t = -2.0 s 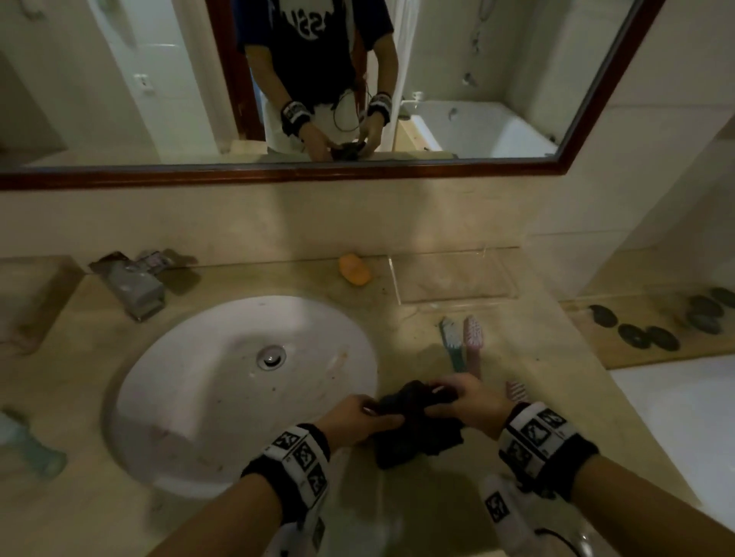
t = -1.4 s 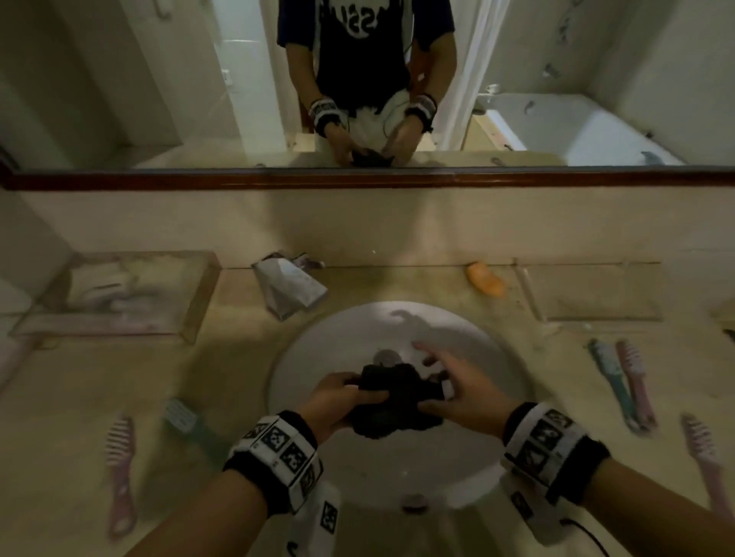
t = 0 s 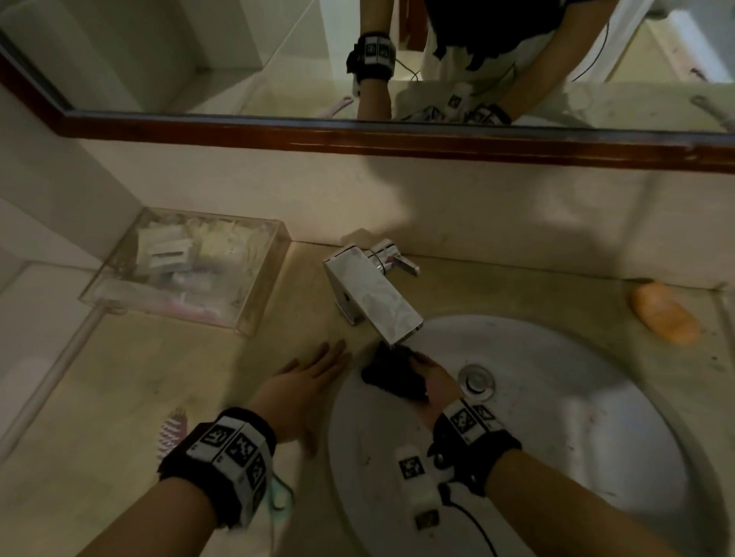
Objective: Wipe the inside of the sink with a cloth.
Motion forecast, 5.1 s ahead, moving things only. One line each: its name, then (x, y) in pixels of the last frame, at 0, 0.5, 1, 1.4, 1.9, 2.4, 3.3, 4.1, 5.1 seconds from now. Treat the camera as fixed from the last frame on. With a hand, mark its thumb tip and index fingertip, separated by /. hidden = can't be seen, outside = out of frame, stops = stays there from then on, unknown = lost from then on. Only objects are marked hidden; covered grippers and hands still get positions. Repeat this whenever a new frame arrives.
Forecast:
dark cloth: (393, 371) (374, 392) (360, 399) (344, 449) (353, 470) (363, 498) (408, 537) (443, 426) (401, 348)
right hand: (403, 362)/(403, 352) (387, 390)/(386, 361) (371, 387)/(369, 379) (343, 441)/(347, 424) (347, 464)/(350, 442) (355, 499)/(353, 472) (397, 537)/(383, 500) (440, 450)/(435, 374) (683, 497)/(659, 409)

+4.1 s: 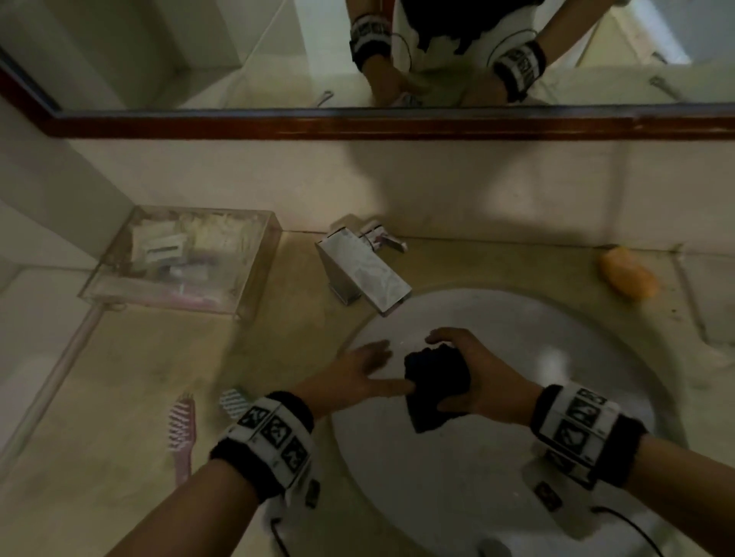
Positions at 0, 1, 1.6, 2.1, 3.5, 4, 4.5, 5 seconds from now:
dark cloth: (435, 386) (394, 325) (401, 403) (403, 336) (433, 388) (432, 391) (433, 335) (445, 376)
left hand: (411, 386)/(396, 343) (405, 350)/(417, 324) (400, 393)/(394, 380) (403, 348)/(406, 337) (428, 379)/(430, 369) (423, 382)/(420, 373) (429, 353)/(430, 334) (436, 380)/(435, 379)
right hand: (434, 408)/(425, 340) (650, 433)/(627, 360) (657, 456)/(621, 371) (652, 455)/(619, 376) (649, 446)/(617, 378) (647, 436)/(613, 378) (646, 447)/(614, 381) (653, 448)/(614, 384)

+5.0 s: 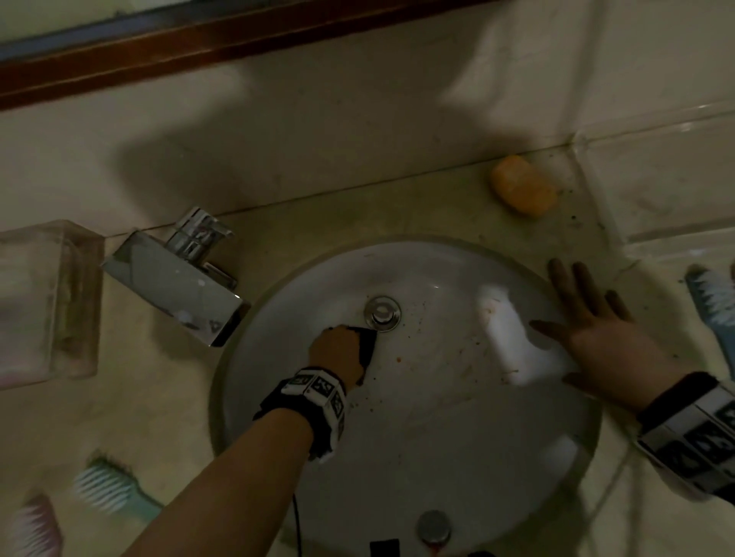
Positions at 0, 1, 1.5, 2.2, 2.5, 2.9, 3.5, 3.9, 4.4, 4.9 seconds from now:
dark cloth: (362, 347) (367, 320) (357, 291) (361, 280) (397, 264) (374, 289) (372, 313) (370, 358) (377, 383) (375, 408)
left hand: (352, 355)/(353, 353) (367, 341)/(367, 326) (363, 311)/(365, 283) (355, 282)/(352, 282) (383, 260)/(387, 256) (370, 291)/(371, 285) (378, 315)/(377, 314) (372, 347)/(372, 347) (362, 386)/(364, 403) (306, 404)/(303, 389)
right hand: (566, 373)/(524, 314) (575, 388)/(535, 328) (561, 362)/(525, 311) (557, 361)/(528, 314) (565, 387)/(538, 329) (558, 369)/(530, 321) (566, 396)/(537, 340) (554, 355)/(523, 310) (552, 353)/(525, 311) (554, 363)/(526, 315)

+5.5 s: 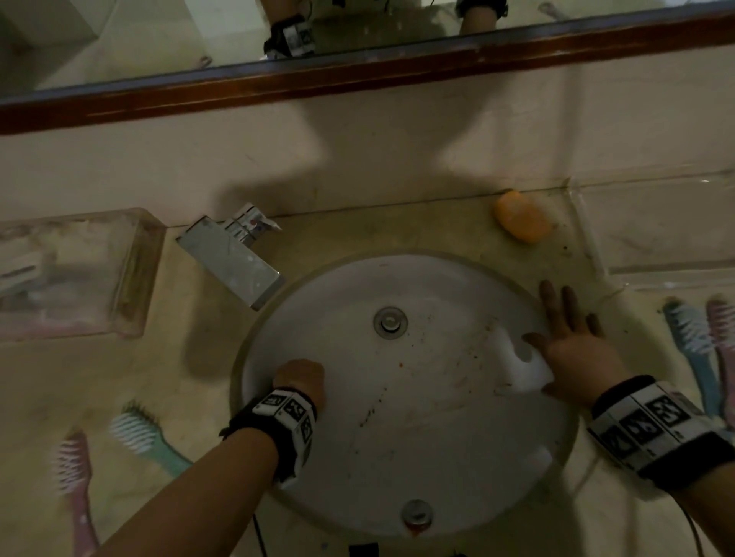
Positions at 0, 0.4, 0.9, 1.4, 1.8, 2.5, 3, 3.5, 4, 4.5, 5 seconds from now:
dark cloth: (369, 431) (365, 452) (351, 489) (382, 493) (401, 414) (348, 395) (404, 419) (365, 488) (363, 397) (376, 448) (438, 463)
left hand: (316, 389)/(314, 376) (367, 428)/(358, 423) (348, 459)/(368, 460) (371, 465)/(391, 464) (396, 401)/(403, 395) (354, 402)/(343, 352) (283, 436)/(252, 339) (238, 452)/(229, 338) (243, 448)/(229, 334) (248, 446)/(230, 331) (246, 432)/(230, 331)
right hand: (542, 377)/(519, 330) (544, 377)/(520, 329) (544, 374)/(519, 331) (545, 376)/(520, 332) (543, 374)/(519, 332) (378, 387)/(374, 361) (399, 426)/(396, 378) (361, 497)/(340, 468) (357, 398)/(358, 380) (385, 442)/(356, 422) (431, 459)/(418, 445)

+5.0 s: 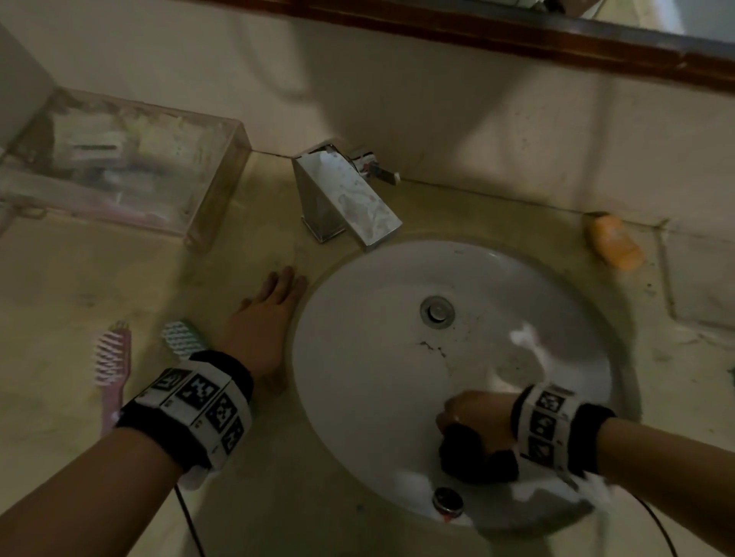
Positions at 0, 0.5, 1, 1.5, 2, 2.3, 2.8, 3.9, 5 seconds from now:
dark cloth: (471, 458) (456, 373) (403, 482) (445, 418) (476, 405) (479, 385) (464, 241) (571, 376) (522, 375)
left hand: (295, 376)/(302, 271) (295, 372)/(302, 272) (293, 384)/(302, 272) (296, 356)/(300, 273) (470, 411)/(470, 349) (474, 380)/(462, 363) (457, 240)/(454, 257) (554, 365)/(555, 356) (513, 365)/(499, 361)
right hand: (466, 453)/(450, 437) (447, 368)/(437, 341) (403, 484)/(389, 456) (449, 413)/(436, 377) (476, 406)/(483, 363) (508, 389)/(497, 349) (625, 377)/(597, 321) (626, 383)/(598, 346) (626, 390)/(602, 363)

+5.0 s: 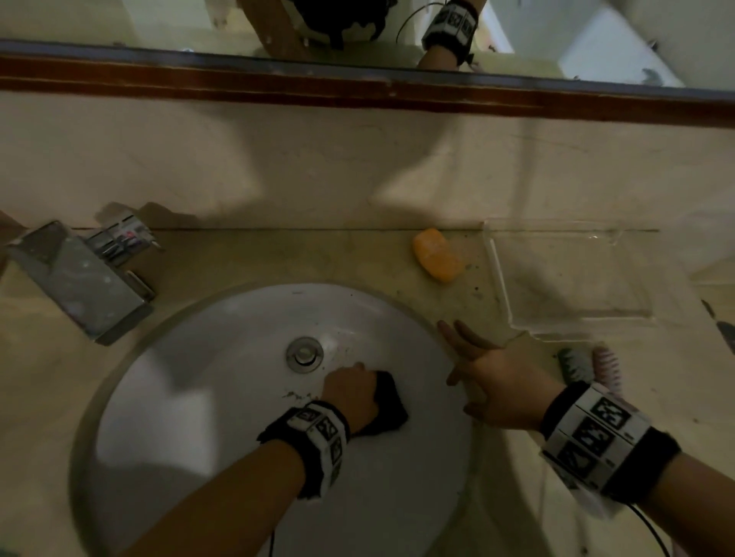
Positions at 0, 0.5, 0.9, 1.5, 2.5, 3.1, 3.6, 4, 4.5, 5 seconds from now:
dark cloth: (387, 404) (419, 464) (374, 377) (396, 386) (332, 336) (322, 394) (341, 434) (344, 358) (289, 398) (292, 369)
left hand: (375, 397)/(365, 394) (399, 458)/(391, 462) (362, 369)/(355, 362) (381, 385)/(376, 369) (322, 328)/(309, 336) (304, 393)/(302, 379) (327, 424)/(326, 405) (325, 353)/(321, 340) (284, 378)/(286, 365) (291, 360)/(280, 348)

